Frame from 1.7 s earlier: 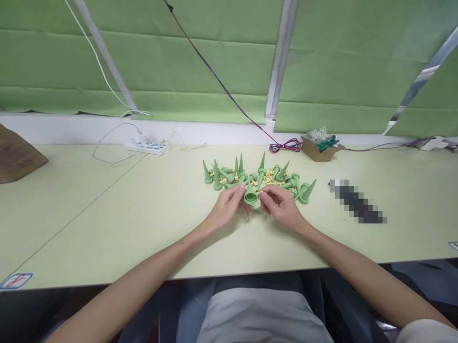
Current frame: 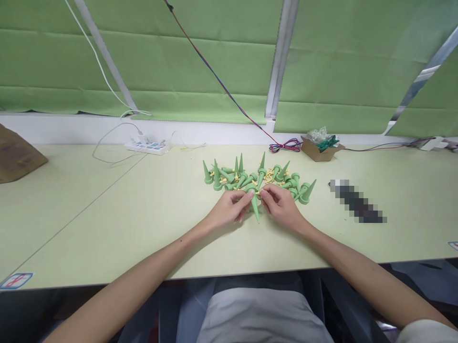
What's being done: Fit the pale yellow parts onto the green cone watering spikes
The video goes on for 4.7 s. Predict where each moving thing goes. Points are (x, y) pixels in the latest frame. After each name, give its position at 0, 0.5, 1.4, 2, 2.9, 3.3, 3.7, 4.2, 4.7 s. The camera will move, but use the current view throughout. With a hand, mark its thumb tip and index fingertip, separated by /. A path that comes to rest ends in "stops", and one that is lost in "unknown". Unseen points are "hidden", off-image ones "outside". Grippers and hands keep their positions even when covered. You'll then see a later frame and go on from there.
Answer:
green cone watering spike: (254, 201) (253, 199) (255, 195) (260, 189) (253, 199) (252, 196) (253, 190) (252, 194) (257, 202)
left hand: (255, 193)/(248, 211) (257, 200)/(248, 206) (256, 203)/(246, 207) (252, 193)/(244, 205) (253, 189)/(249, 208) (255, 198)/(247, 204) (252, 193)/(248, 196) (251, 187)/(251, 211) (259, 203)/(251, 207)
right hand: (260, 192)/(263, 201) (262, 190)/(269, 206) (262, 189)/(270, 203) (268, 184)/(270, 201) (261, 194)/(265, 206) (260, 194)/(269, 207) (261, 189)/(268, 203) stops

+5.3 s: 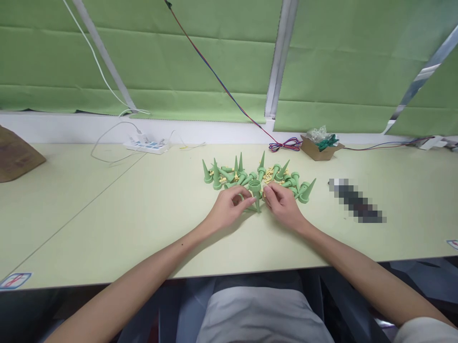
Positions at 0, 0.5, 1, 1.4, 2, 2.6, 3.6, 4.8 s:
left hand: (257, 197)/(250, 203) (250, 184)/(256, 209) (249, 184)/(256, 207) (252, 191)/(254, 207) (257, 205)/(257, 202) (252, 200)/(256, 191) (255, 194)/(249, 211) (256, 197)/(252, 210)

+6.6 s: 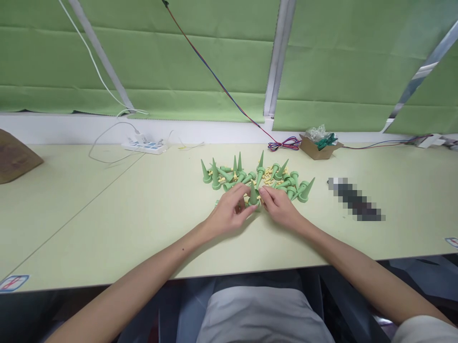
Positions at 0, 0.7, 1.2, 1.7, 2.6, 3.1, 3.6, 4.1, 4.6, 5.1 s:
left hand: (258, 207)/(252, 202) (252, 196)/(246, 197) (253, 187)/(251, 203) (259, 203)/(251, 197) (253, 193)/(249, 202) (252, 186)/(250, 205) (255, 195)/(247, 206) (259, 203)/(252, 203) (255, 201)/(257, 192) (251, 186)/(252, 208)

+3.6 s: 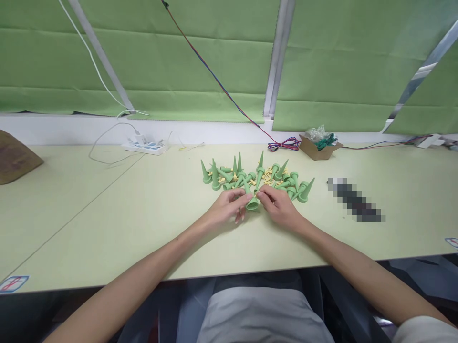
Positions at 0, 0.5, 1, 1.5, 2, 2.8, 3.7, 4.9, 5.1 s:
left hand: (254, 196)/(246, 206) (259, 204)/(252, 204) (255, 201)/(257, 192) (251, 186)/(252, 208) (249, 184)/(254, 204) (251, 191)/(250, 200) (256, 197)/(251, 203) (246, 182)/(248, 208) (248, 183)/(251, 207)
right hand: (259, 193)/(265, 204) (259, 191)/(269, 204) (261, 188)/(268, 202) (262, 186)/(269, 199) (259, 192)/(259, 201) (256, 195)/(252, 193) (258, 194)/(261, 203) (262, 188)/(263, 198) (259, 191)/(258, 199)

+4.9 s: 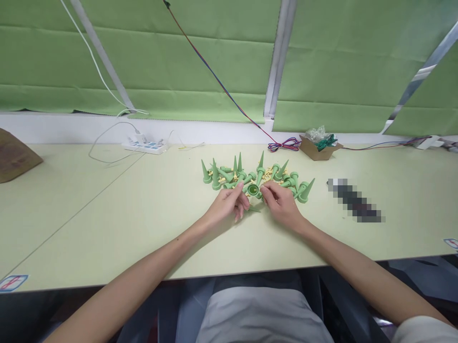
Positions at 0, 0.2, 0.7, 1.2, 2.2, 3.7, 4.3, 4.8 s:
green cone watering spike: (253, 191) (251, 194) (251, 200) (251, 194) (251, 195) (252, 200) (255, 203) (254, 196)
left hand: (247, 182)/(248, 208) (248, 183)/(251, 207) (254, 192)/(252, 207) (260, 204)/(247, 207) (257, 204)/(248, 202) (252, 188)/(250, 210) (258, 201)/(250, 204) (255, 203)/(253, 195)
right hand: (262, 188)/(263, 198) (260, 191)/(258, 199) (258, 193)/(260, 202) (260, 191)/(269, 203) (259, 191)/(271, 203) (258, 192)/(257, 200) (260, 191)/(267, 203) (262, 190)/(269, 204)

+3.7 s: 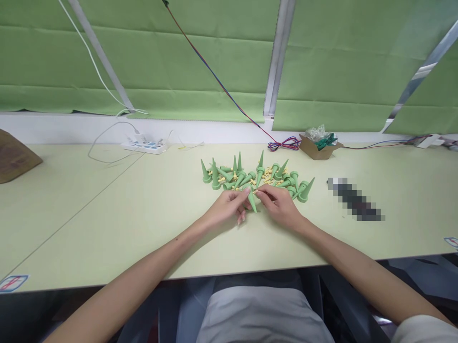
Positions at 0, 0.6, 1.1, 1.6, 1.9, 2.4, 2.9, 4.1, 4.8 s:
green cone watering spike: (252, 199) (254, 202) (253, 196) (252, 189) (250, 192) (250, 198) (251, 195) (250, 195) (255, 189)
left hand: (251, 188)/(250, 210) (258, 200)/(249, 203) (255, 203)/(253, 194) (252, 191)/(247, 200) (248, 183)/(253, 205) (252, 186)/(254, 203) (256, 198)/(250, 205) (254, 201)/(246, 203) (252, 189)/(247, 203)
right hand: (257, 192)/(256, 200) (259, 190)/(266, 203) (261, 190)/(268, 204) (261, 189)/(263, 199) (259, 191)/(260, 201) (259, 191)/(260, 202) (258, 192)/(265, 202) (257, 192)/(268, 205) (262, 185)/(269, 200)

